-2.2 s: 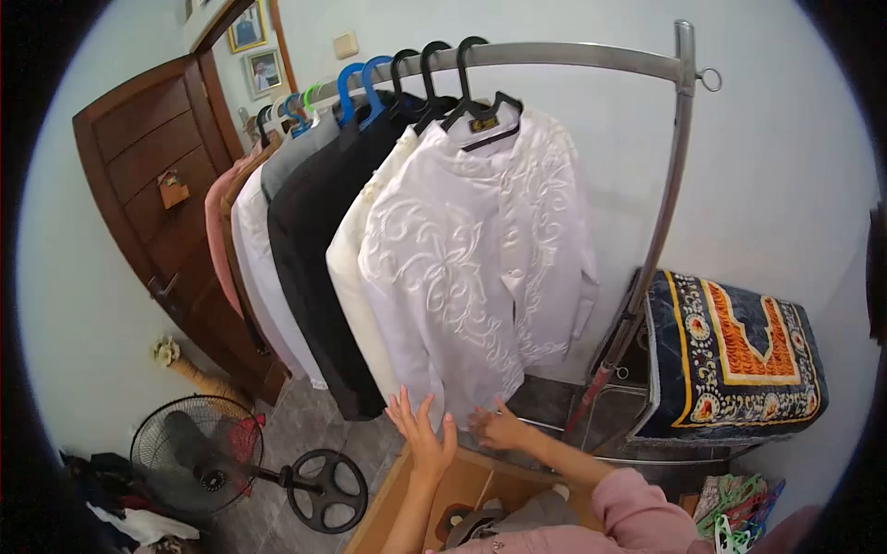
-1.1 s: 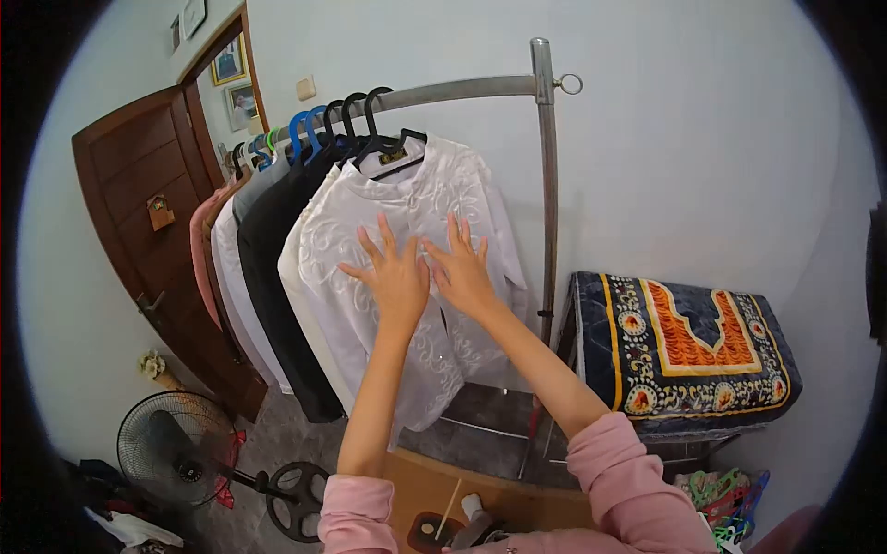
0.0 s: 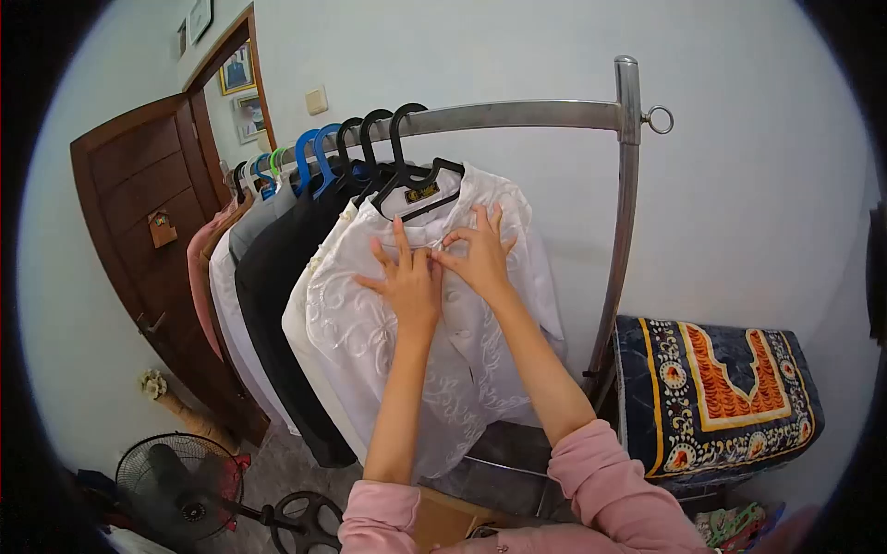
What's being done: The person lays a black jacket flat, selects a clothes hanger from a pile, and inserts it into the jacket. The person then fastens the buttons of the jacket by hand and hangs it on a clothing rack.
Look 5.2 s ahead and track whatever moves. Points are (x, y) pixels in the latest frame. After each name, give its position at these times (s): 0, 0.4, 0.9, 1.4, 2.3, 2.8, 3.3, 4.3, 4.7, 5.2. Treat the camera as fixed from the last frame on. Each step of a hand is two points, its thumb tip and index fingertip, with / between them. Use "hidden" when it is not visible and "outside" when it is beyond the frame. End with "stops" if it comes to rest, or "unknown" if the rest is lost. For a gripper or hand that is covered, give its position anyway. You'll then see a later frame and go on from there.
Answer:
left hand: (436, 260)/(427, 263) (436, 256)/(426, 261) (437, 266)/(432, 253) (505, 427)/(509, 393) unknown
right hand: (437, 258)/(449, 251) (440, 263)/(452, 252) (454, 289)/(447, 257) (511, 430)/(516, 394) unknown

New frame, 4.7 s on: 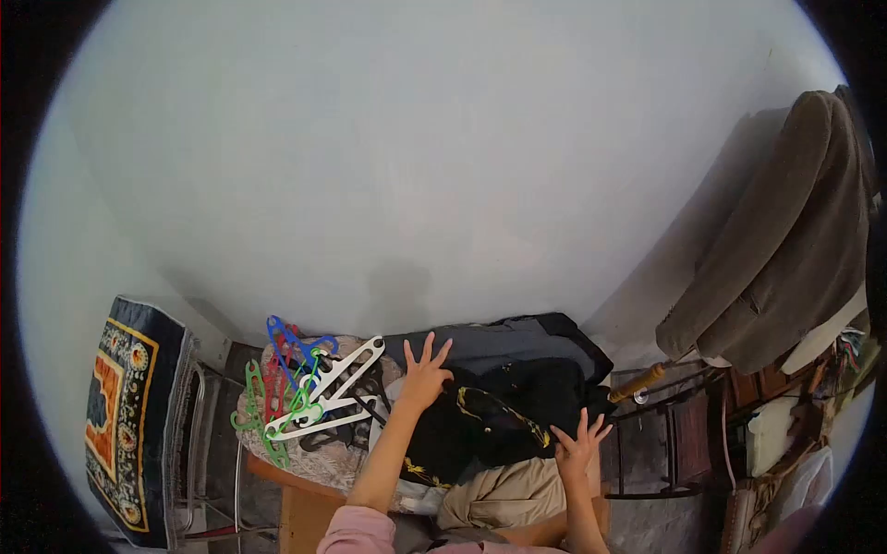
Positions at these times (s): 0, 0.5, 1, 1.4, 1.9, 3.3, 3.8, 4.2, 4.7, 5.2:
black jacket with gold embroidery: (499, 415) (486, 439) (418, 545) outside outside (84, 400) (65, 411) (115, 440) (111, 448) (114, 434)
left hand: (432, 384)/(452, 376) (438, 461)/(448, 456) outside outside unknown
right hand: (562, 441)/(552, 429) (512, 444)/(510, 446) outside outside outside (43, 275)/(36, 270) unknown

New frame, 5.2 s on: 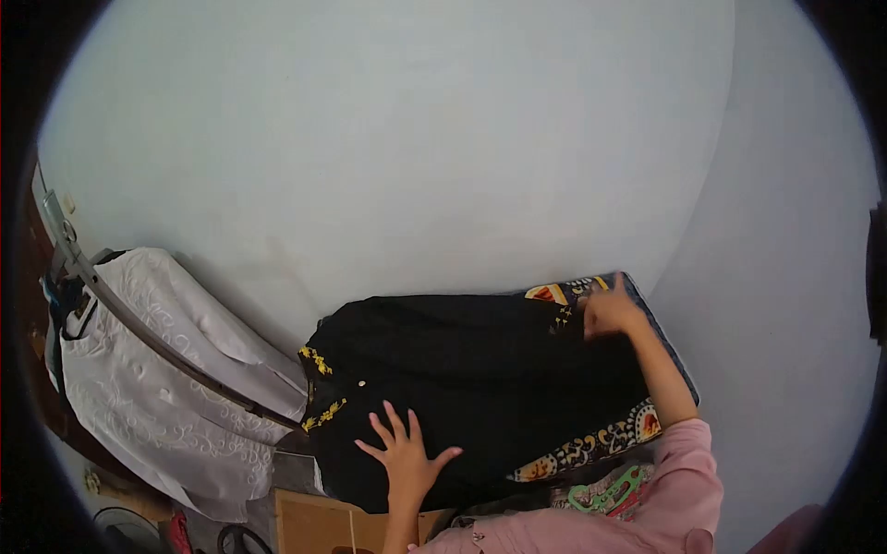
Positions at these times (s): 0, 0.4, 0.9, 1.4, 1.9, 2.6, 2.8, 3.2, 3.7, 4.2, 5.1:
black jacket with gold embroidery: (471, 388) (476, 379) (478, 380) (471, 383) (471, 383) (471, 383) (471, 383) (471, 383) (466, 389) (479, 373) (482, 373)
left hand: (452, 446)/(403, 416) (464, 457)/(417, 421) (374, 454)/(336, 436) (363, 456)/(323, 436) (343, 457)/(323, 435) (342, 454)/(324, 434) (356, 452)/(337, 430) (484, 495)/(497, 485) (478, 485)/(481, 478) (436, 454)/(419, 421) (446, 475)/(425, 426)
right hand: (591, 338)/(592, 330) (549, 349)/(550, 315) (608, 360)/(614, 335) (433, 453)/(419, 423) (406, 449)/(395, 417) (619, 382)/(637, 360) (627, 409)/(645, 391) (484, 504)/(507, 475) (596, 482)/(591, 467) (436, 467)/(422, 438) (650, 397)/(651, 376)

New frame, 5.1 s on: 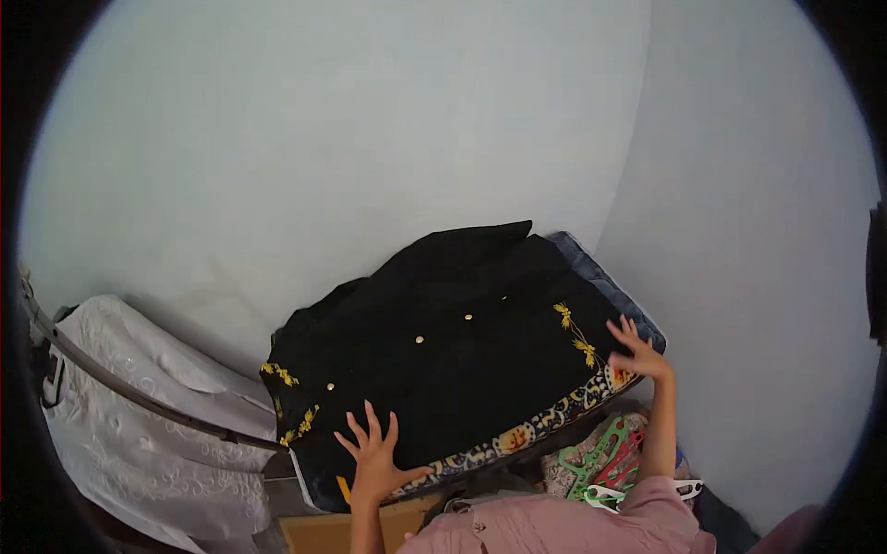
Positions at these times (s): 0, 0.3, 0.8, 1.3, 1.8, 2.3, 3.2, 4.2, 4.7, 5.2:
black jacket with gold embroidery: (441, 353) (443, 346) (447, 340) (447, 340) (453, 339) (469, 359) (451, 367) (443, 365) stops
left hand: (429, 461)/(397, 416) (398, 442)/(390, 449) (418, 397)/(387, 378) (442, 433)/(396, 398) (386, 448)/(386, 415) (371, 486)/(381, 465) (324, 331)/(300, 324) unknown
right hand: (614, 344)/(611, 325) (629, 345)/(628, 341) (477, 350)/(477, 316) (578, 317)/(584, 290) (581, 369)/(565, 340) (647, 377)/(618, 371) (565, 294)/(572, 289) (477, 285)/(475, 259) (555, 260)/(571, 250) (435, 345)/(426, 315)

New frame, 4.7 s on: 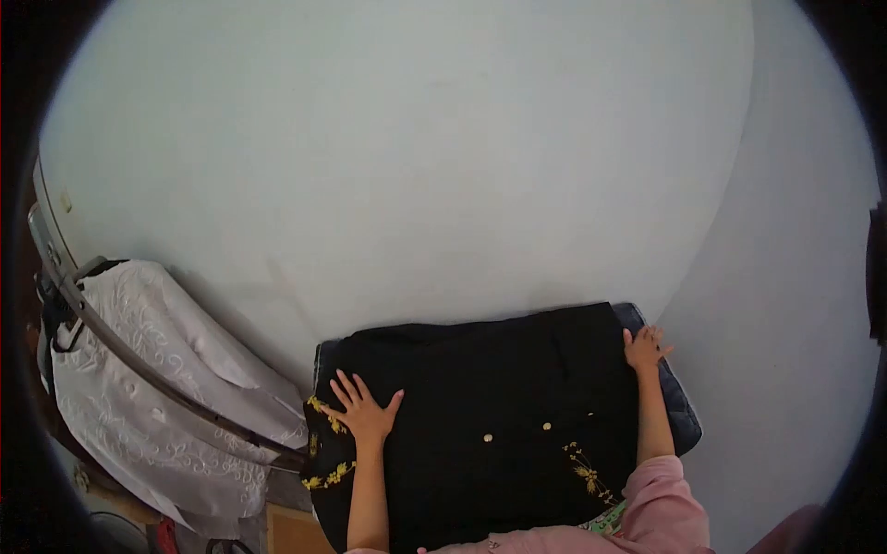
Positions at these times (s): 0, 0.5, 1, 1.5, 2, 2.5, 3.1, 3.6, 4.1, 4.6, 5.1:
right hand: (620, 334)/(636, 326) (486, 400)/(483, 368) (510, 341)/(511, 319) (453, 340)/(453, 324) (505, 325)/(501, 296) (562, 314)/(549, 300) (609, 371)/(605, 356) (600, 344)/(609, 327) (596, 370)/(599, 345) (601, 379)/(600, 366) (642, 352)/(639, 340)

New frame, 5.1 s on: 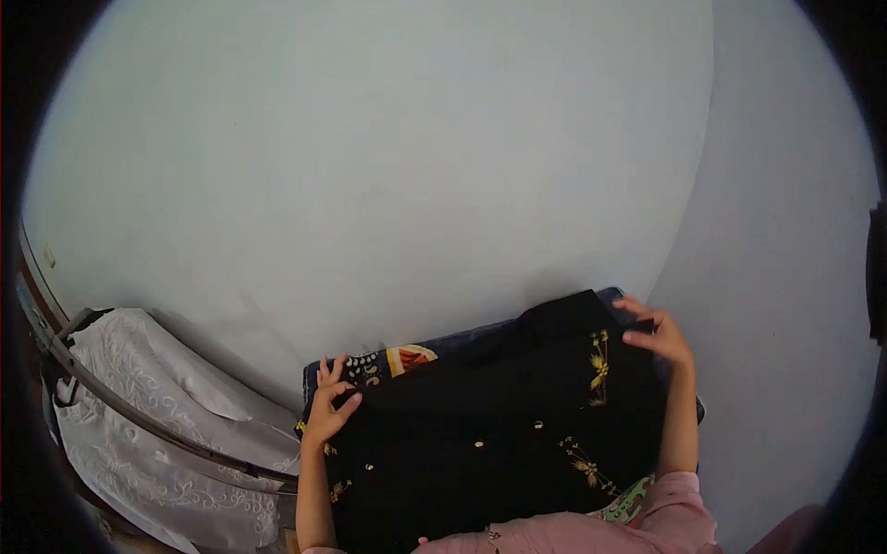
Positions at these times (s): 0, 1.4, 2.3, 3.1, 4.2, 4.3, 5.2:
black jacket with gold embroidery: (492, 436) (482, 452) (467, 446) (468, 445) (484, 451) stops
left hand: (361, 399)/(356, 394) (364, 487)/(348, 476) (371, 475)/(366, 476) (366, 471)/(365, 476) (470, 461)/(472, 453) (472, 458)/(472, 450) (472, 444)/(467, 437)
right hand: (626, 341)/(622, 329) (445, 443)/(434, 438) (375, 471)/(375, 470) (373, 477)/(367, 471) (483, 454)/(483, 444) (481, 454)/(483, 444) (491, 440)/(490, 435)

